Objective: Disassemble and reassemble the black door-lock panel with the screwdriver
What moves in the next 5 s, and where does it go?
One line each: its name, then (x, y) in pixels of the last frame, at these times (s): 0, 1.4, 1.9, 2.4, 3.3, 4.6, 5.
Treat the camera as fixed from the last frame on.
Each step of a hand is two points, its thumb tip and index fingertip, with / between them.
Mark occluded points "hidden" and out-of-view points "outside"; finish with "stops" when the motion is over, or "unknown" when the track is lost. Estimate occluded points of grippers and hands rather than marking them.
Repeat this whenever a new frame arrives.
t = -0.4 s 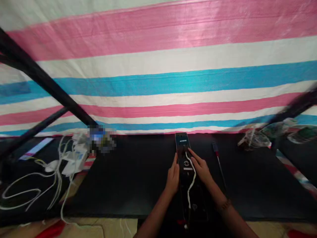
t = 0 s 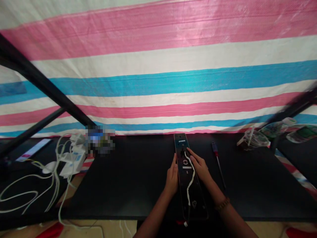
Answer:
black door-lock panel with white cable: (188, 172) (188, 170) (189, 170) (189, 172) (188, 176) (189, 181) (189, 180)
left hand: (177, 163)/(175, 155) (213, 194)/(203, 180) (211, 191)/(203, 176) (187, 184)/(187, 183) (186, 181)/(183, 177) (156, 155)/(155, 152) (179, 170)/(178, 161)
right hand: (190, 156)/(187, 149) (190, 153)/(187, 148) (191, 153)/(187, 148) (190, 154)/(188, 147) (192, 160)/(190, 151) (193, 163)/(194, 151) (194, 163)/(193, 151)

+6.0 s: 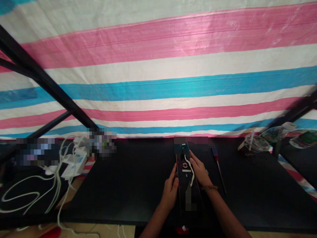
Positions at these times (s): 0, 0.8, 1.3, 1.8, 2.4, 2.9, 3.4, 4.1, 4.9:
black door-lock panel with white cable: (187, 176) (187, 175) (187, 179) (188, 180) (188, 182) (188, 183) (189, 185) (187, 176) (187, 177)
left hand: (177, 177)/(177, 164) (178, 178)/(177, 164) (181, 179)/(177, 164) (181, 180)/(177, 164) (182, 183)/(177, 166) (182, 182)/(177, 166) (182, 183)/(177, 168) (179, 179)/(177, 165) (180, 179)/(178, 167)

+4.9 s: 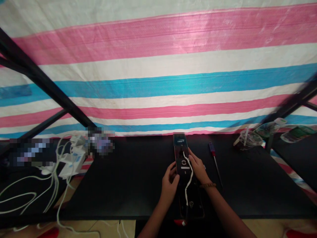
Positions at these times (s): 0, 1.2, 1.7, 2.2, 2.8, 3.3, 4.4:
black door-lock panel with white cable: (186, 172) (190, 176) (188, 177) (188, 179) (185, 178) hidden (185, 178)
purple and red handled screwdriver: (214, 156) (201, 159) (191, 166) (185, 170) (178, 175) (183, 172) (181, 167)
right hand: (190, 155)/(188, 148) (198, 160)/(194, 160) (189, 169)/(184, 167) (184, 165)/(180, 167) (180, 171)/(174, 172) (179, 170)/(174, 169) (178, 167)/(176, 166)

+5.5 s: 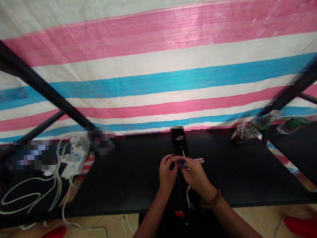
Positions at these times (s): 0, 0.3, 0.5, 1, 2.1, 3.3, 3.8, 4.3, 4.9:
purple and red handled screwdriver: (180, 163) (183, 159) (186, 159) (188, 159) (191, 159) (192, 159) (192, 160) (191, 161) (192, 162)
right hand: (180, 163)/(172, 162) (183, 163)/(174, 160) (185, 162)/(176, 160) (185, 162)/(178, 159) (188, 161)/(181, 159) (188, 161)/(181, 159) stops

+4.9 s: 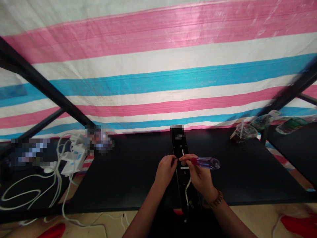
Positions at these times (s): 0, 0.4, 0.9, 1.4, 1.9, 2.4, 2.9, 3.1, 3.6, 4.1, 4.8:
purple and red handled screwdriver: (191, 161) (187, 158) (185, 159) (183, 157) (180, 158) (181, 158) (180, 157) (184, 155) (180, 156) (179, 163) (178, 161)
right hand: (187, 162)/(180, 160) (185, 160)/(178, 160) (184, 160)/(176, 160) (182, 160)/(173, 159) (177, 160)/(171, 160) (179, 160)/(173, 160) (180, 160)/(173, 156) (182, 158)/(176, 158) (180, 160)/(171, 158) stops

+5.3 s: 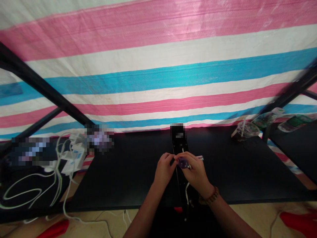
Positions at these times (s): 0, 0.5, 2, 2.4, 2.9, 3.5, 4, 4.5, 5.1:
purple and red handled screwdriver: (179, 161) (184, 158) (216, 143) (209, 132) (193, 117) (189, 129) (189, 116) (186, 114) (188, 112)
left hand: (175, 160)/(178, 160) (176, 160)/(177, 161) (149, 157)/(149, 155) (163, 159)/(159, 151) (179, 168)/(172, 156) (179, 169)/(173, 157) (180, 169)/(174, 157) (179, 169)/(174, 157) (176, 155)/(173, 145)
right hand: (180, 161)/(174, 161) (184, 160)/(176, 159) (213, 144)/(206, 144) (207, 133)/(200, 133) (191, 117)/(186, 120) (187, 131)/(182, 128) (185, 118)/(183, 119) (183, 116)/(181, 116) (185, 114)/(184, 114)

